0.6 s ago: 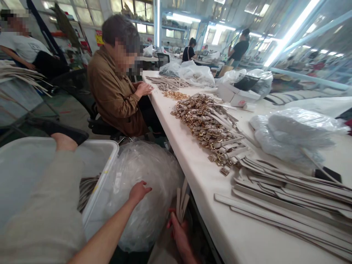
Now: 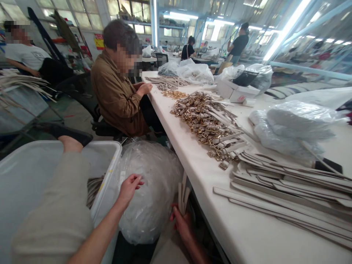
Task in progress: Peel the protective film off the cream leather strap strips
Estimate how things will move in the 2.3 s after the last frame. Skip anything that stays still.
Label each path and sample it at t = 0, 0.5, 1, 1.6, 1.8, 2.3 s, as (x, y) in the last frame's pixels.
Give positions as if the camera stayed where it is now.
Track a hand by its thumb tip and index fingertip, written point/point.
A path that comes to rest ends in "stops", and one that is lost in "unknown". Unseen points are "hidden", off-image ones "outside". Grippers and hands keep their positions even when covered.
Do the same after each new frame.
bunch of cream leather straps: (183, 198) (157, 212) (148, 191) (147, 186) (150, 189) (146, 223)
small clear plastic film piece: (141, 181) (139, 237) (117, 256) outside outside (109, 213)
left hand: (141, 176)/(141, 180) (110, 251)/(129, 245) (115, 254)/(113, 262) outside (126, 259)/outside (111, 207)/(109, 209)
right hand: (174, 204)/(171, 207) (151, 223)/(142, 248) (134, 213)/(134, 218) (133, 207)/(135, 212) (134, 211)/(137, 214) (143, 232)/(132, 258)

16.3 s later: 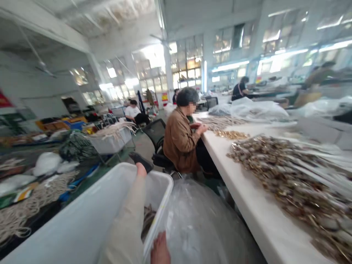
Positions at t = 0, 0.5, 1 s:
bunch of cream leather straps: hidden outside (214, 261)

